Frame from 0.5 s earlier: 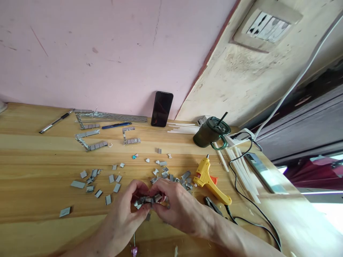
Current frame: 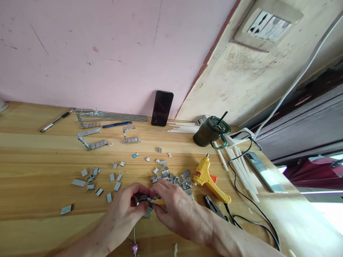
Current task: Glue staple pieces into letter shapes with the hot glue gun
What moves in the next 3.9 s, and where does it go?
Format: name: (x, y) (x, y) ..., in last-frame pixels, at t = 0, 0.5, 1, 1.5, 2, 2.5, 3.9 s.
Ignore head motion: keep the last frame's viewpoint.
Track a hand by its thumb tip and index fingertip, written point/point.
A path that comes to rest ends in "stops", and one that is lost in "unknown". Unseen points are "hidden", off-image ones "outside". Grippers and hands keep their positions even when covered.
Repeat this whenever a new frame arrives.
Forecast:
clump of grey staple pieces: (146, 199) (146, 197) (146, 204) (145, 199) (144, 193) (145, 190) (148, 201)
left hand: (149, 204)/(152, 201) (151, 199)/(150, 195) (148, 206)/(152, 202) (152, 199)/(151, 197) (148, 188)/(146, 187) (147, 182)/(142, 184) (155, 199)/(145, 199)
right hand: (161, 204)/(152, 201) (162, 191)/(160, 193) (160, 206)/(152, 210) (156, 197)/(145, 197) (152, 201)/(152, 205) (154, 191)/(150, 196) (160, 205)/(155, 216)

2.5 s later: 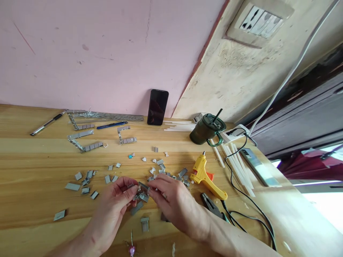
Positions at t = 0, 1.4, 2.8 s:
clump of grey staple pieces: (140, 191) (144, 202) (145, 200)
left hand: (142, 184)/(137, 185) (151, 200)/(141, 201) (150, 197)/(139, 198)
right hand: (150, 192)/(147, 196) (157, 205)/(152, 217) (150, 204)/(149, 210)

